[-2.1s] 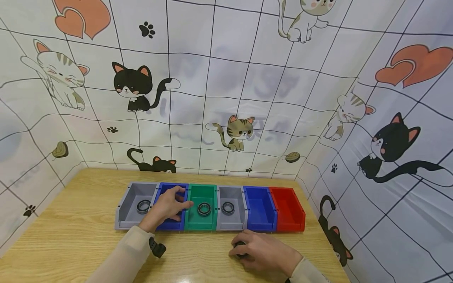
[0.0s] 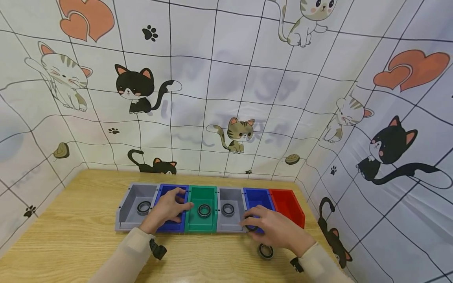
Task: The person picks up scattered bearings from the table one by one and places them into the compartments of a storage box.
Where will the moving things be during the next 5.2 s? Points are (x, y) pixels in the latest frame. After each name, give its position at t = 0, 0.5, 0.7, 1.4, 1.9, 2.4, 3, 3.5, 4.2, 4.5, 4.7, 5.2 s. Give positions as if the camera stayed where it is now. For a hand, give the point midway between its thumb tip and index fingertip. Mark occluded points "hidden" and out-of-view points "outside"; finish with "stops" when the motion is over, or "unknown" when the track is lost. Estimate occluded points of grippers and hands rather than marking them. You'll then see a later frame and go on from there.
black and steel ring bearing: (251, 224) (255, 216) (257, 214) (259, 207) (256, 209) stops
right hand: (248, 231) (252, 223) (254, 219) (258, 211) (254, 212) (255, 213) (261, 217) (260, 252) (262, 260) (262, 259) (262, 259) (263, 250)

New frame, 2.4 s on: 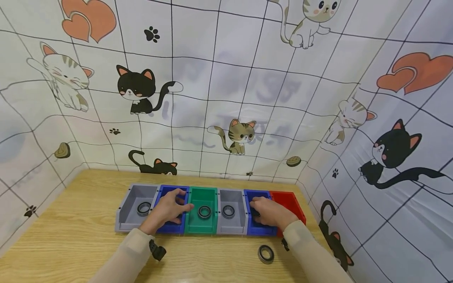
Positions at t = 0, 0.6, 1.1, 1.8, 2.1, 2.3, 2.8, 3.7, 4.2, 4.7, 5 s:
black and steel ring bearing: (266, 254) (266, 254) (266, 254) (266, 254) (266, 254) (266, 253) (267, 246) (276, 231) (279, 224) (283, 217) (285, 213)
right hand: (255, 215) (261, 219) (260, 255) (262, 263) (263, 263) (262, 262) (263, 254) (272, 235) (275, 228) (280, 220) (282, 216)

